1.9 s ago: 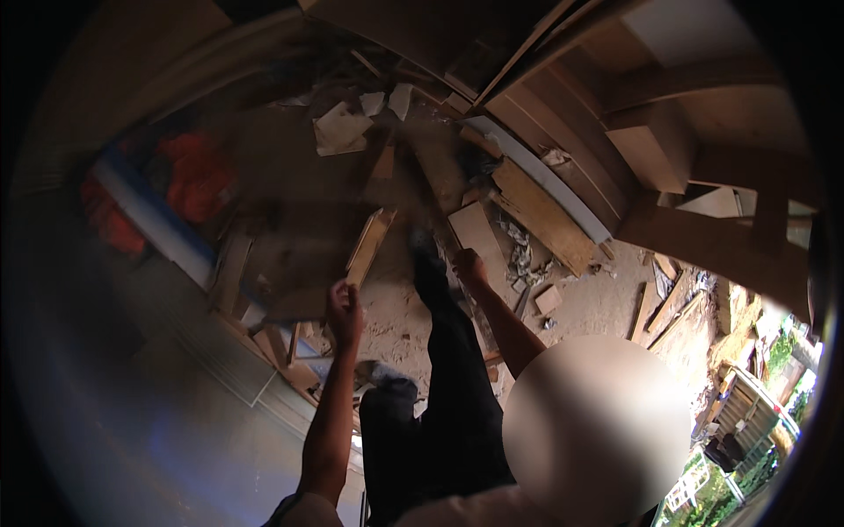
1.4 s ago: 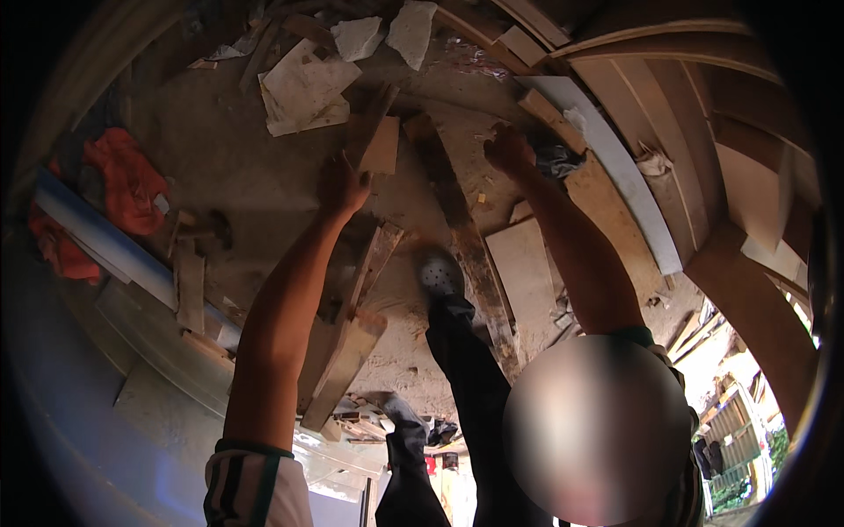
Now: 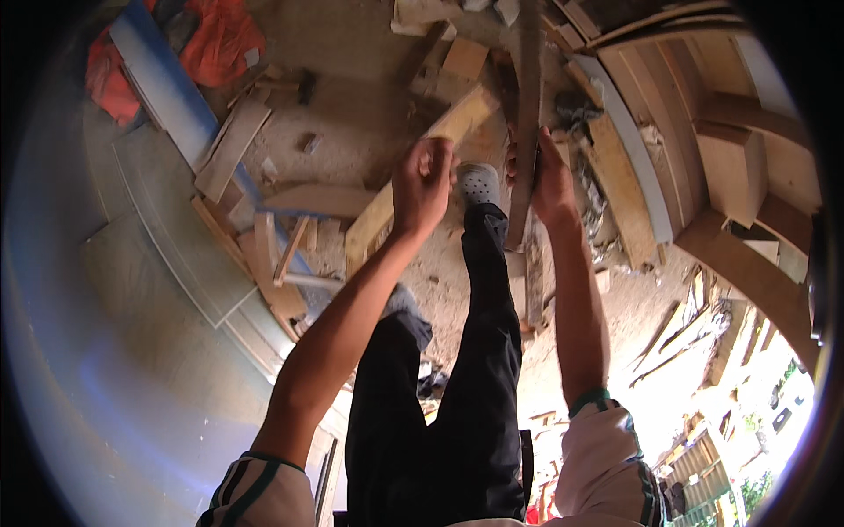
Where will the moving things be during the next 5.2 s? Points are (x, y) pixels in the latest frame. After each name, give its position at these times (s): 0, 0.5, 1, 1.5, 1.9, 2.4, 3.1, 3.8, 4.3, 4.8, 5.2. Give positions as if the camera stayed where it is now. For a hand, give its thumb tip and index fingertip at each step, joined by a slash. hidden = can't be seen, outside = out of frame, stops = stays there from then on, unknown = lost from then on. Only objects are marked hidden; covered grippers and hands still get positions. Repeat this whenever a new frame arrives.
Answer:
long dark purple-brown wooden strip: (527, 112) (522, 282) (491, 204) (451, 163) (417, 162) (427, 176) (405, 180) (413, 178) (308, 279) (299, 274) (297, 271)
left hand: (448, 148)/(451, 152) (453, 338)/(449, 327) (327, 307)/(332, 300) (336, 290)/(337, 267) (343, 282)/(339, 264) (347, 284)/(341, 263) (345, 278)/(344, 260) (333, 284)/(337, 260) (368, 295)/(338, 286) (361, 284)/(349, 277) (361, 282)/(352, 279)
right hand: (542, 133)/(510, 135) (480, 311)/(481, 302) (467, 234)/(464, 233) (423, 182)/(419, 183) (401, 203)/(408, 200) (394, 215)/(397, 222) (368, 222)/(377, 206) (400, 226)/(404, 220) (363, 266)/(362, 249) (376, 237)/(365, 228) (372, 244)/(368, 233)

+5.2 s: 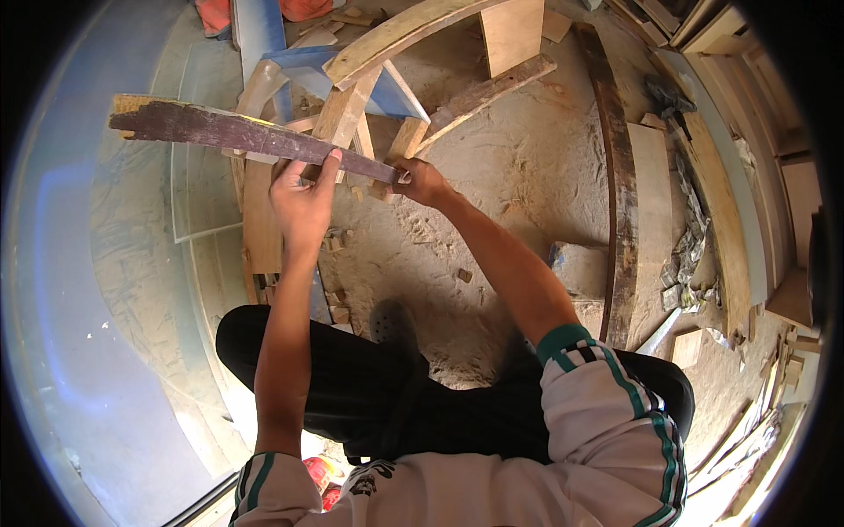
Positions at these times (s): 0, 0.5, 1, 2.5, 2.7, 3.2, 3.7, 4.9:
long dark purple-brown wooden strip: (268, 138) (248, 177) (253, 189) (257, 165) (254, 170) (259, 173) (256, 173) (245, 187)
left hand: (337, 151)/(328, 148) (310, 191)/(303, 192) (316, 188)/(293, 177) (320, 184)/(297, 162) (318, 186)/(298, 164) (315, 186)/(298, 163) (314, 184)/(297, 164) (295, 174)/(282, 172)
right hand: (393, 185)/(393, 170) (383, 218)/(386, 198) (383, 203)/(388, 195) (385, 202)/(386, 190) (386, 203)/(388, 192) (389, 205)/(391, 194) (370, 202)/(377, 190) (352, 207)/(352, 184)

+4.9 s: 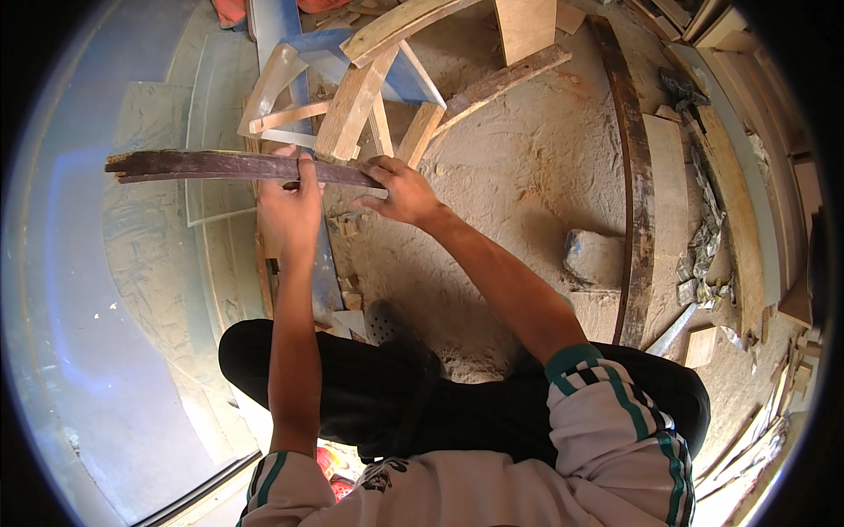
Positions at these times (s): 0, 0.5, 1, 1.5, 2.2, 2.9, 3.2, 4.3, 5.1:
long dark purple-brown wooden strip: (257, 166) (270, 146) (271, 147) (268, 153) (267, 152) (247, 151) (248, 152) (244, 153) (287, 155)
left hand: (307, 151)/(295, 151) (337, 156)/(305, 141) (337, 160)/(314, 145) (339, 163)/(311, 144) (350, 170)/(310, 144) (347, 184)/(339, 143) (320, 178)/(300, 153) (325, 160)/(319, 85) (334, 159)/(324, 69)
right hand: (365, 189)/(364, 167) (383, 182)/(381, 170) (397, 181)/(396, 171) (396, 186)/(398, 178) (398, 188)/(402, 182) (401, 183)/(399, 181) (397, 183)/(394, 182) (393, 186)/(393, 182) (397, 179)/(397, 180)

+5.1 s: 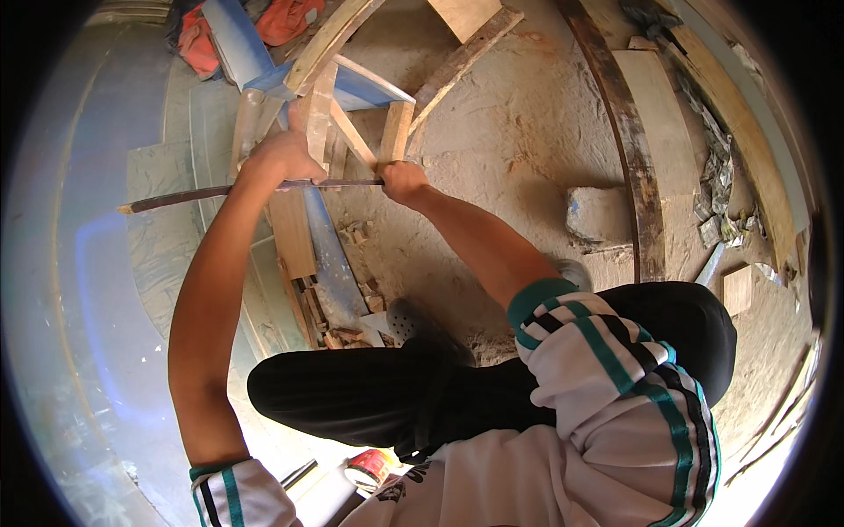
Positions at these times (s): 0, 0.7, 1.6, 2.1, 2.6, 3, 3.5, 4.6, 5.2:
long dark purple-brown wooden strip: (277, 184) (254, 186) (260, 176) (264, 174) (256, 181) stops
left hand: (314, 178)/(284, 101) (309, 194)/(287, 183) (319, 180)/(295, 161) (321, 177)/(296, 157) (310, 176)/(291, 158) (302, 173)/(296, 165) stops
right hand: (389, 180)/(390, 181) (387, 181)/(386, 180) (406, 162)/(410, 158) (445, 216)/(444, 211) (416, 179)/(420, 170) (348, 158)/(354, 158) (342, 174)/(345, 168) (336, 173)/(333, 167) (339, 175)/(330, 171)

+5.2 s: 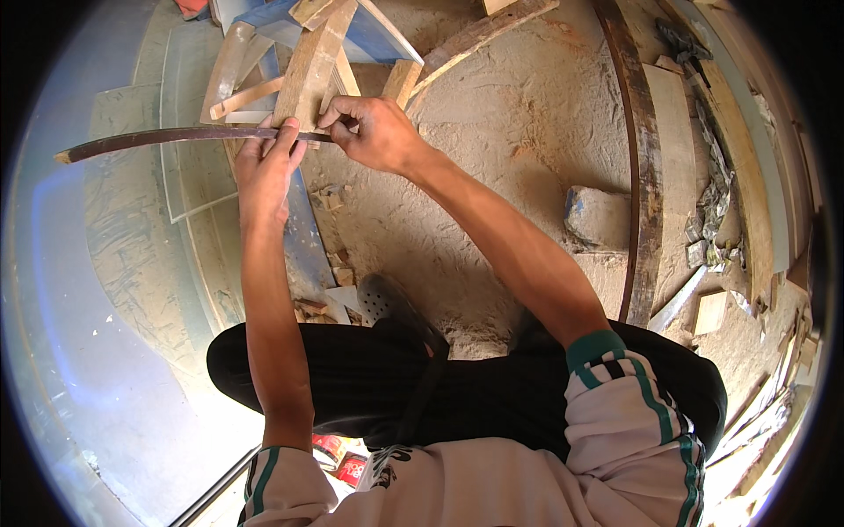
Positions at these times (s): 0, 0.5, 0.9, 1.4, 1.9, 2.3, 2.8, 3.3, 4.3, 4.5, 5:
long dark purple-brown wooden strip: (229, 132) (230, 130) (230, 130) (229, 129) (230, 128) (230, 128) (234, 126) (235, 124) (209, 186) (209, 188) (284, 112)
small metal nail: (316, 128) (321, 126) (316, 126) (315, 129) (318, 128) (322, 127) (317, 127) (317, 131) (364, 97) (330, 63) (361, 0)
left hand: (294, 118)/(287, 112) (293, 119)/(287, 113) (294, 119)/(288, 112) (295, 118)/(290, 112) (296, 116)/(291, 111) (295, 117)/(291, 113) (294, 116)/(294, 113) (295, 114)/(291, 110) (250, 165)/(252, 145) (224, 187)/(230, 149) (320, 161)/(337, 156)
right hand: (334, 131)/(323, 125) (345, 125)/(332, 124) (337, 126)/(326, 121) (330, 132)/(323, 126) (339, 128)/(327, 126) (344, 124)/(333, 122) (333, 129)/(325, 123) (335, 134)/(328, 128) (375, 98)/(365, 93) (352, 66)/(343, 58) (380, 11)/(393, 7)

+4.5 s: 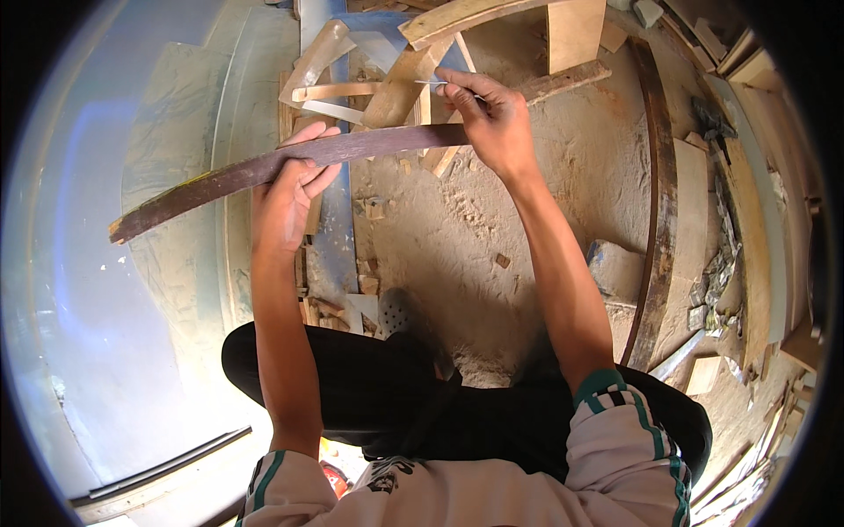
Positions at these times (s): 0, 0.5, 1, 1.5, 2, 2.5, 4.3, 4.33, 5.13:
long dark purple-brown wooden strip: (293, 155) (388, 110) (420, 108) (385, 87) (369, 87) (376, 86) stops
small metal nail: (430, 83) (476, 40) (438, 58) (396, 81) (390, 84) stops
left hand: (308, 159)/(318, 128) (422, 158)/(426, 160) (429, 138)/(410, 103) (393, 100)/(394, 81) (387, 91)/(383, 63) (390, 93)/(389, 67) (391, 99)/(394, 80) (391, 99)/(394, 80) (398, 95)/(393, 70)
right hand: (448, 91)/(441, 82) (489, 54)/(499, 53) (471, 28)/(464, 17) (416, 84)/(411, 83) (408, 83)/(406, 88) (404, 86)/(403, 88) (405, 90)/(412, 102) stops

